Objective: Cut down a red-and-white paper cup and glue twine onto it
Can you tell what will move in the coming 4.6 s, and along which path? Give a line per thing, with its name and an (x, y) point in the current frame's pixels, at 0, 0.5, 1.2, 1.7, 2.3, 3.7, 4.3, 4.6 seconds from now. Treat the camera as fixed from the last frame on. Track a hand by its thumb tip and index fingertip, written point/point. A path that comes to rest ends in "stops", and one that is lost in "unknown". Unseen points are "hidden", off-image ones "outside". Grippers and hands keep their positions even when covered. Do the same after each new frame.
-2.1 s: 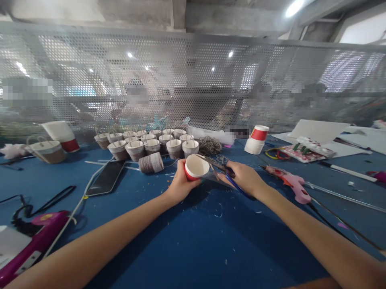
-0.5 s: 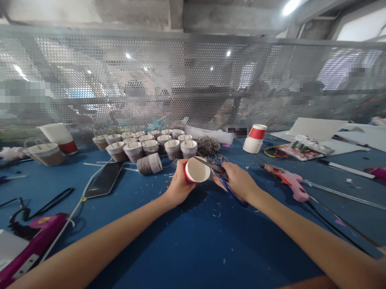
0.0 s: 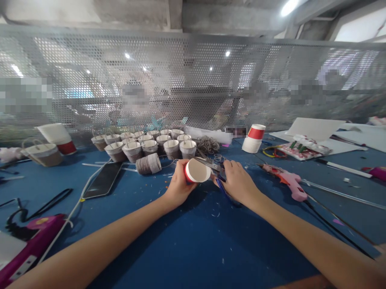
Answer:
blue-handled scissors: (218, 173) (218, 174) (218, 174) (219, 174) (225, 171) (226, 169) (224, 173) (223, 174)
left hand: (199, 180)/(191, 163) (200, 180)/(191, 163) (200, 181)/(191, 163) (199, 182)/(191, 164) (200, 184)/(193, 163) (198, 192)/(200, 168) (196, 192)/(201, 168) (195, 193)/(201, 169)

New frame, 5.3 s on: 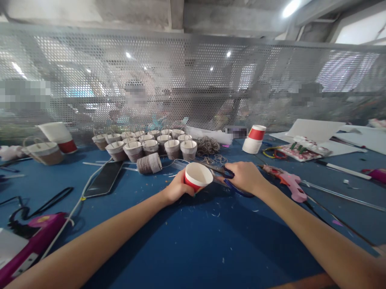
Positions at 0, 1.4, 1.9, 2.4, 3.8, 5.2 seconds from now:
red-and-white paper cup: (197, 177) (200, 188) (200, 188) (200, 185) (192, 171) (192, 167)
left hand: (194, 193)/(202, 172) (191, 198)/(210, 184) (192, 199)/(209, 183) (197, 199)/(207, 179) (200, 176)/(196, 164) (199, 177)/(192, 161)
right hand: (218, 175)/(230, 176) (215, 180)/(222, 173) (218, 181)/(222, 177) stops

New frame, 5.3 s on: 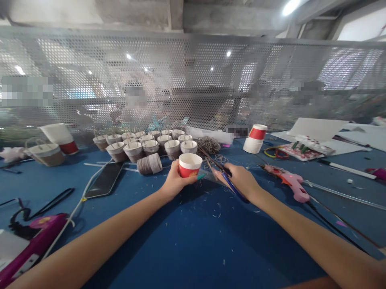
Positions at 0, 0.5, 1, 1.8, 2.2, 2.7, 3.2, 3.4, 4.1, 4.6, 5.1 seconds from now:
red-and-white paper cup: (190, 167) (191, 167) (194, 169) (194, 169) (194, 169) (192, 168) (196, 172) stops
left hand: (199, 178)/(189, 161) (200, 177)/(183, 155) (202, 181)/(193, 163) (202, 180)/(193, 163) (202, 180)/(193, 163) (201, 178)/(193, 160) (204, 184)/(197, 164) stops
right hand: (215, 172)/(224, 178) (214, 175)/(223, 179) (217, 174)/(224, 173) (218, 174)/(225, 173) (218, 173)/(226, 173) (220, 168)/(228, 170) (220, 173)/(225, 170) (217, 174)/(224, 172) (218, 172)/(226, 172) (216, 175)/(224, 173) (217, 175)/(225, 175)

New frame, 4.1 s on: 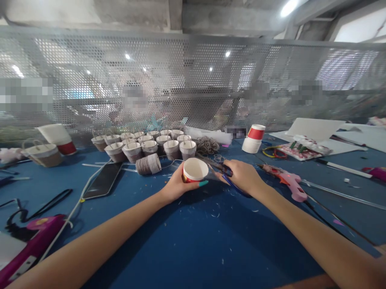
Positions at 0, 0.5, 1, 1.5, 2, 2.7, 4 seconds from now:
red-and-white paper cup: (195, 171) (195, 172) (195, 173) (196, 175) (197, 178) stops
left hand: (203, 185)/(197, 164) (203, 186)/(197, 164) (203, 186)/(197, 165) (203, 188)/(199, 167) (200, 192)/(201, 170) (200, 195)/(202, 170) (199, 195)/(201, 174)

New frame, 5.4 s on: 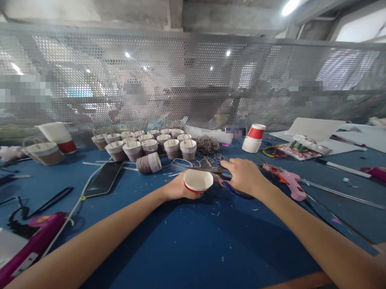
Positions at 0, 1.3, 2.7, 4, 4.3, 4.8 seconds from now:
red-and-white paper cup: (198, 182) (197, 180) (189, 167) (191, 169) (194, 172) (196, 177)
blue-handled scissors: (221, 174) (227, 166) (221, 173) stops
left hand: (201, 199)/(207, 183) (200, 195)/(205, 175) (197, 172)/(194, 163) (201, 181)/(194, 162) (204, 187)/(198, 165) (205, 194)/(202, 170)
right hand: (217, 176)/(223, 168) (220, 165)/(230, 169) (213, 173)/(226, 179) (218, 170)/(226, 171) (218, 171)/(225, 168) (220, 173)/(225, 170)

